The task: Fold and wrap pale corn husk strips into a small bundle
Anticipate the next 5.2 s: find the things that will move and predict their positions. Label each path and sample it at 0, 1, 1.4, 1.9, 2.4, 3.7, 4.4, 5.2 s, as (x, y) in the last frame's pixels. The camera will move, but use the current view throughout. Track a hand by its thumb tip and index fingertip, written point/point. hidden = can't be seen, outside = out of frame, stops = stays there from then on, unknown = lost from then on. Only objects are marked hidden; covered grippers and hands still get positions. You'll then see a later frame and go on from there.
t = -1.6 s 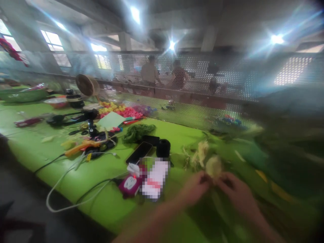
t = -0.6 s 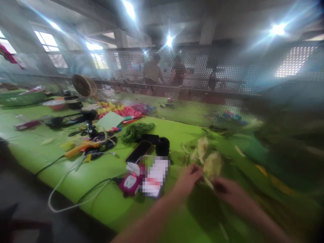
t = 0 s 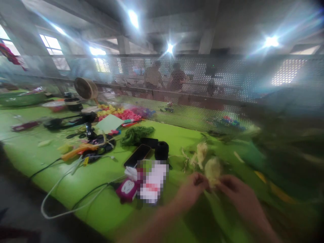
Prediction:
thin pale corn husk strip: (212, 186) (209, 184) (210, 185) (212, 189) (213, 193) (210, 186) (212, 189) (213, 193)
right hand: (217, 182)/(217, 182) (213, 187)/(211, 188) (213, 185)/(213, 187) (214, 183)/(212, 185) (212, 185)/(213, 188) (213, 186)/(212, 188) (215, 183)/(214, 186) (212, 184)/(213, 186)

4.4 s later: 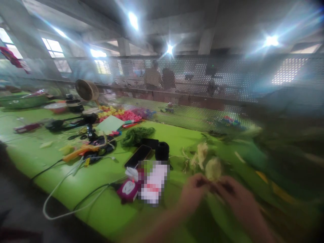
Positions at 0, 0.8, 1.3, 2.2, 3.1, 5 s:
pale rounded corn husk piece: (213, 169) (214, 170) (214, 172) (214, 168) (215, 172) (184, 165)
thin pale corn husk strip: (213, 189) (214, 193) (216, 199) (217, 201) (201, 182) (204, 184)
left hand: (212, 187)/(211, 187) (211, 183)/(208, 185) (215, 186)/(209, 190) (213, 189)/(210, 189) (199, 170)/(197, 174) (204, 171)/(201, 174)
right hand: (216, 183)/(215, 187) (213, 185)/(214, 187) (213, 190)/(211, 187) (213, 185)/(214, 188) (234, 181)/(231, 177) (227, 185)/(221, 166)

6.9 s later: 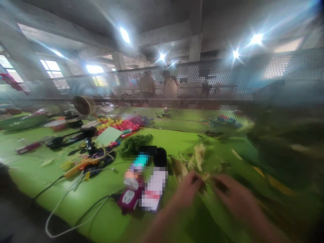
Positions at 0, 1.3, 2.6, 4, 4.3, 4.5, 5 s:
thin pale corn husk strip: (205, 178) (206, 184) (208, 189) (208, 184) (208, 193) (215, 199) (207, 182)
left hand: (203, 180)/(202, 183) (202, 184)/(202, 187) (204, 191)/(206, 194) (202, 186)/(202, 187) (205, 201)/(207, 203) (213, 205)/(212, 203) (206, 180)/(202, 185)
right hand: (215, 185)/(211, 183) (216, 189)/(211, 189) (214, 192)/(210, 194) unknown

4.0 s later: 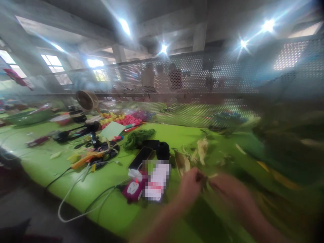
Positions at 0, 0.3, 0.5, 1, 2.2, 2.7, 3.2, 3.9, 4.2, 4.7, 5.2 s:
thin pale corn husk strip: (211, 178) (211, 186) (218, 192) (210, 175) (207, 183) (204, 187) (212, 189) (211, 184) (212, 184) (211, 184) (211, 182)
left hand: (204, 179)/(204, 181) (207, 193)/(209, 195) (216, 198)/(215, 195) (209, 174)/(205, 178) (205, 172)/(203, 173) (200, 174)/(201, 176) (215, 187)/(207, 182) (212, 182)/(204, 178) (210, 184)/(207, 180) stops

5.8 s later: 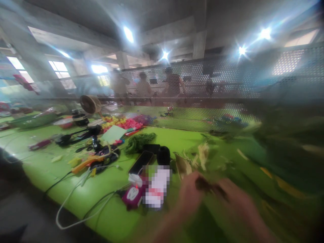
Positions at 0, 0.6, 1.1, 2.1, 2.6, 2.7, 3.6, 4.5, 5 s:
thin pale corn husk strip: (212, 189) (210, 187) (209, 186) (207, 183) (207, 183) (207, 183) (205, 178) (204, 178) (209, 180)
left hand: (206, 188)/(208, 185) (207, 188)/(211, 187) (203, 187)/(209, 188) (208, 185)/(206, 186) (206, 189)/(207, 185) (205, 188)/(208, 186) (201, 180)/(204, 179) (200, 175)/(197, 176) (206, 177)/(204, 179)
right hand: (214, 190)/(211, 192) (214, 187)/(214, 193) (213, 186)/(214, 193) (214, 187)/(210, 190) (214, 186)/(212, 190) (214, 186)/(213, 192) (215, 184)/(213, 186) (214, 186)/(215, 194) (216, 183)/(213, 185)

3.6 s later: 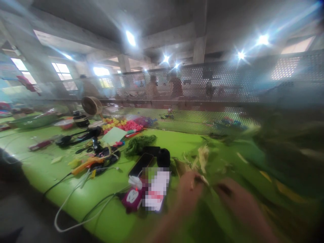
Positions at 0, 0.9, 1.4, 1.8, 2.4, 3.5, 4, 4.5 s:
thin pale corn husk strip: (205, 181) (204, 181) (209, 183) (208, 192) (213, 188) (212, 185) (212, 186) (216, 192)
left hand: (201, 183)/(204, 182) (200, 177)/(197, 179) (206, 180)/(204, 182) (210, 184)/(207, 186) (219, 195)/(212, 187) (209, 194)/(212, 199) (214, 193)/(212, 195) (217, 196)/(213, 197)
right hand: (215, 187)/(213, 189) (214, 189)/(215, 198) (216, 186)/(213, 188) (210, 194)/(207, 194) (216, 191)/(214, 190) (213, 195)/(213, 198) (212, 189)/(212, 191) (214, 186)/(210, 196)

